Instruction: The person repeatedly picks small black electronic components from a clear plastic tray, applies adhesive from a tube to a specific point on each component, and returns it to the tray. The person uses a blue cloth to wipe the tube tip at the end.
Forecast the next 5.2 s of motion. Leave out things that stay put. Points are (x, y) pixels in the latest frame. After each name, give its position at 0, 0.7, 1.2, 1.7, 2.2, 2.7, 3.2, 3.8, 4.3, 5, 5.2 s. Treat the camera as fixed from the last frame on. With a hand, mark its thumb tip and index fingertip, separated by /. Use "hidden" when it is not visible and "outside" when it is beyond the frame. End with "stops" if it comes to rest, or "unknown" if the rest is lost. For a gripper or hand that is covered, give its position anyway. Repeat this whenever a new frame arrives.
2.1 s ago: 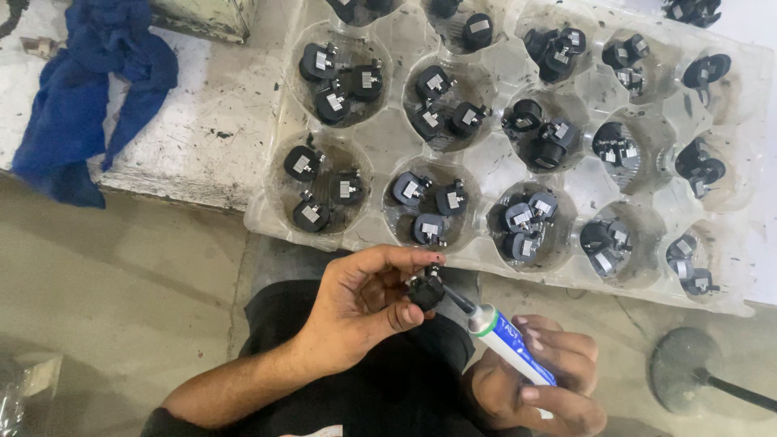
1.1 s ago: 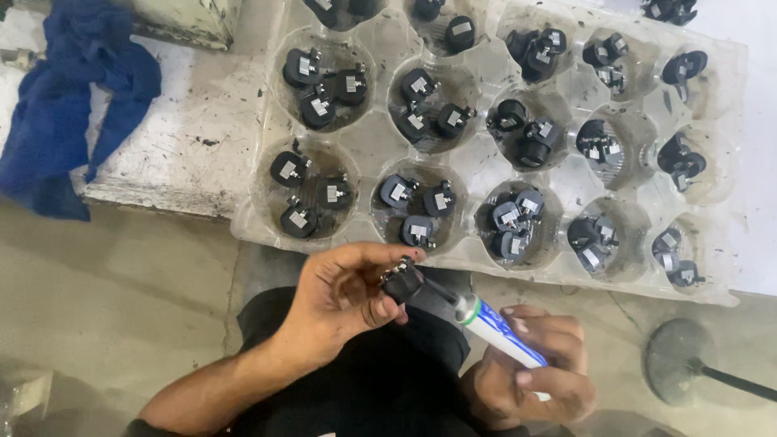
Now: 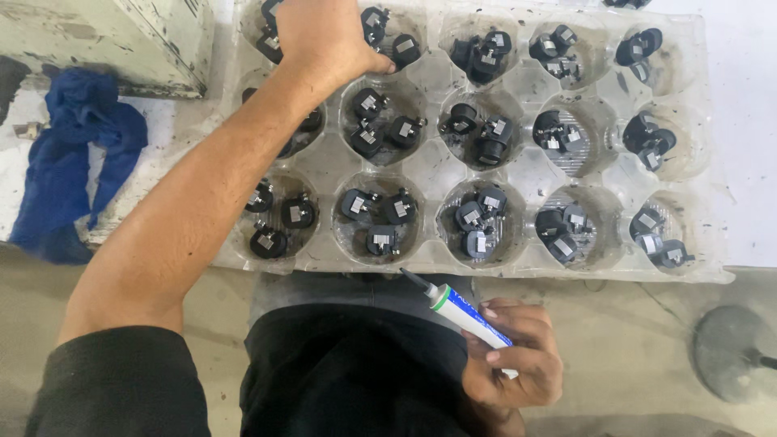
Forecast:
blue and white adhesive tube: (467, 318) (461, 307) (516, 302) (424, 332) (406, 317) (409, 321) (411, 325) (417, 321) (414, 315) (492, 325) (495, 324)
small black electronic component: (406, 49) (383, 143) (357, 251) (307, 286) (302, 269) (307, 270) (314, 275) (336, 288) (332, 286) (375, 61) hidden
left hand: (390, 66)/(350, 20) (409, 39)/(433, 25) (350, 271)/(333, 229) (315, 296)/(292, 268) (308, 285)/(295, 237) (312, 289)/(304, 238) (324, 295)/(317, 242) (329, 307)/(343, 262) (319, 304)/(339, 264) (380, 87)/(373, 43) unknown
right hand: (471, 320)/(502, 347) (464, 314)/(493, 337) (508, 310)/(540, 329) (437, 330)/(467, 346) (415, 314)/(434, 339) (412, 326)/(433, 350) (419, 316)/(438, 352) (424, 313)/(446, 349) (421, 305)/(447, 342) (500, 348)/(539, 357) (501, 336)/(537, 358)

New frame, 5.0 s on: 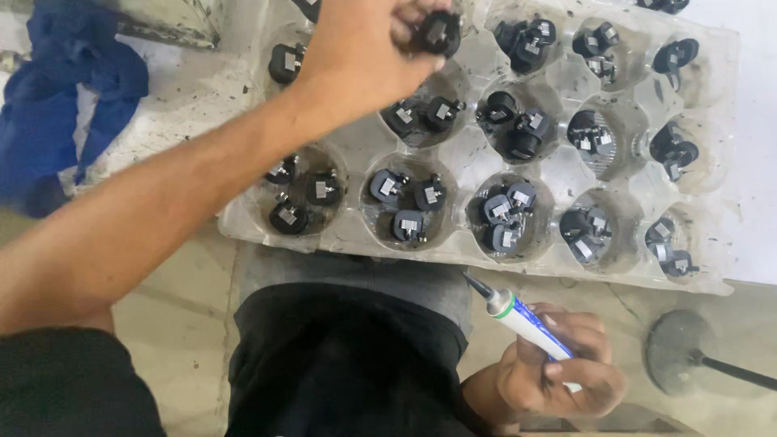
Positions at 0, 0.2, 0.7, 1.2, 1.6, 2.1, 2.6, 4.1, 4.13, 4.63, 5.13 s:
blue and white adhesive tube: (526, 323) (528, 322) (541, 311) (548, 320) (555, 314) (523, 319) (523, 288) (525, 260) (534, 263) (519, 253) (511, 251)
small black electronic component: (437, 33) hidden hidden hidden (446, 17) stops
small black electronic component: (507, 36) (507, 36) (507, 36) (520, 82) (540, 149) (433, 230) (443, 198) (432, 180) (435, 184) (437, 200) (430, 195)
right hand: (538, 347)/(569, 357) (537, 334)/(567, 358) (544, 311)/(572, 343) (554, 322)/(582, 353) (564, 314)/(590, 345) (528, 319)/(567, 350) (532, 281)/(561, 316) (539, 248)/(567, 294) (546, 248)/(572, 291) (532, 248)/(554, 289) (520, 245)/(540, 287)

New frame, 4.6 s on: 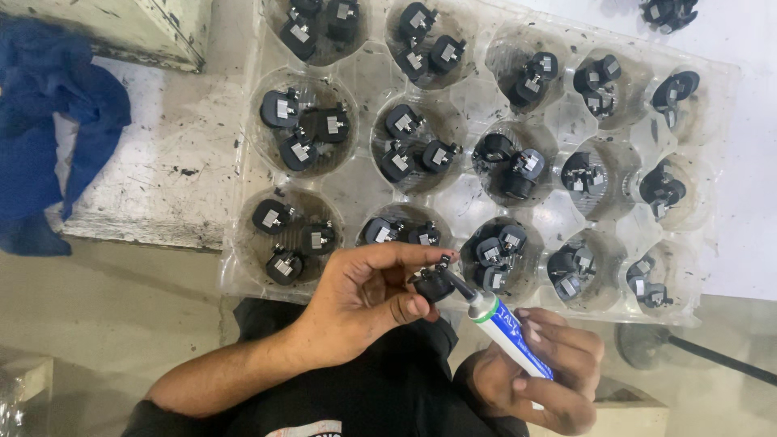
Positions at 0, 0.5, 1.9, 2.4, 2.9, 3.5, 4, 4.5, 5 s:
blue and white adhesive tube: (507, 333) (500, 325) (592, 364) (591, 363) (563, 328) (487, 328) (477, 327) stops
small black electronic component: (432, 283) (426, 275) hidden hidden (506, 46) stops
small black electronic component: (528, 89) (528, 89) (528, 89) (495, 153) (439, 259) (383, 265) (394, 256) (397, 254) (397, 250)
left hand: (426, 305)/(446, 254) (412, 291)/(435, 251) (541, 82)/(543, 48) (539, 100)/(544, 68) (452, 287)/(473, 238) (394, 274)/(387, 235) (393, 275)/(398, 226) stops
right hand: (521, 332)/(538, 371) (509, 321)/(525, 363) (607, 373)/(609, 402) (604, 358)/(618, 400) (559, 336)/(584, 352) (501, 326)/(533, 359) (484, 323)/(502, 362) (467, 336)/(489, 362) (469, 333)/(488, 362)

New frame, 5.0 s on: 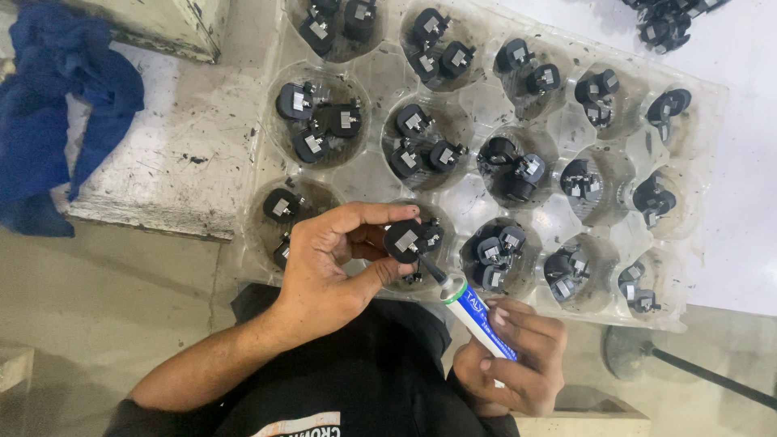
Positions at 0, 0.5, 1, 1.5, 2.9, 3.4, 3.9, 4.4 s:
blue and white adhesive tube: (476, 316) (486, 316) (493, 314) (492, 313) (620, 354) (609, 349) (622, 348) (560, 325)
small black electronic component: (407, 240) (413, 249) (425, 266) (425, 263) hidden hidden hidden (521, 91)
small black electronic component: (545, 78) (545, 78) (545, 78) (545, 78) (545, 78) (570, 87) (607, 101) (420, 192)
left hand: (406, 265)/(411, 213) (415, 274)/(417, 221) (421, 286)/(436, 240) (413, 281)/(430, 241) (523, 111)/(506, 58) (563, 78)/(575, 57) (604, 113)/(653, 71) (436, 228)/(450, 179)
right hand: (472, 324)/(489, 352) (492, 314)/(513, 352) (504, 305)/(518, 348) (502, 306)/(517, 348) (626, 357)/(643, 391) (611, 355)/(628, 389) (627, 356)/(632, 376) (562, 333)/(582, 353)

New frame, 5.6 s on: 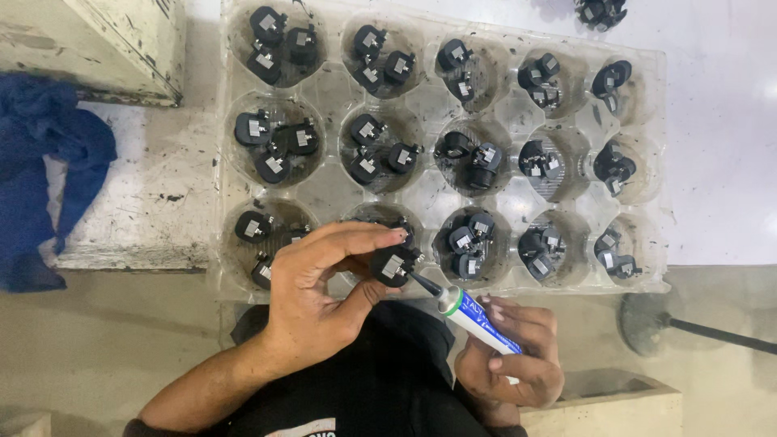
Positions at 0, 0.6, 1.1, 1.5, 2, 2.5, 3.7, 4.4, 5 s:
blue and white adhesive tube: (475, 320) (474, 316) (473, 312) (491, 308) (481, 302) (478, 296) (553, 322) (550, 310) (573, 325)
small black electronic component: (392, 265) (396, 256) (394, 250) (402, 256) (411, 262) (409, 257) (512, 66) hidden hidden
small black electronic component: (548, 66) (548, 66) (548, 66) (548, 66) (548, 66) (548, 66) (548, 66) (574, 77) (608, 92)
left hand: (381, 280)/(396, 235) (390, 277)/(404, 228) (393, 274)/(402, 222) (404, 277)/(407, 226) (406, 280)/(421, 240) (399, 272)/(418, 239) (500, 81)/(506, 51) (564, 76)/(566, 48) (582, 108)/(609, 74)
right hand: (483, 311)/(507, 349) (488, 314)/(500, 352) (487, 310)/(500, 348) (498, 308)/(519, 343) (483, 294)/(502, 333) (484, 292)/(502, 332) (555, 320)/(576, 358) (546, 312)/(572, 344) (569, 329)/(592, 355)

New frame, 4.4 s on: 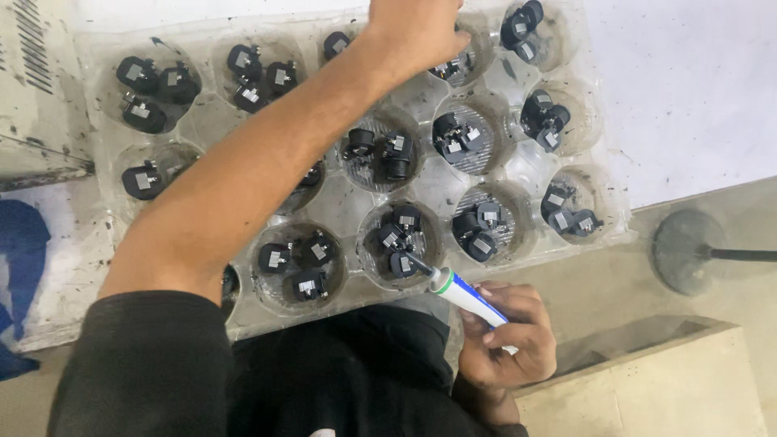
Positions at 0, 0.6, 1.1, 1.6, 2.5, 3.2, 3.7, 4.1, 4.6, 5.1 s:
blue and white adhesive tube: (469, 299) (507, 306) (412, 302) (367, 315) (360, 326) (361, 325) (367, 331) (368, 324) (368, 322) (466, 334)
small black electronic component: (452, 39) (469, 50) (289, 286) (251, 282) (263, 284) (281, 287) (292, 307) (294, 299) (291, 298) (341, 143)
left hand: (462, 37)/(453, 7) (449, 75)/(458, 30) (301, 293)/(281, 259) (257, 298)/(228, 256) (265, 308)/(246, 258) (279, 315)/(272, 261) (282, 334)/(285, 278) (283, 325)/(292, 273) (268, 321)/(287, 276) (344, 174)/(338, 127)
right hand: (466, 302)/(495, 332) (502, 313)/(533, 335) (412, 301)/(447, 325) (371, 301)/(392, 335) (372, 317)/(382, 354) (369, 316)/(385, 352) (374, 317)/(389, 363) (376, 311)/(391, 355) (375, 310)/(394, 352) (463, 322)/(495, 359)

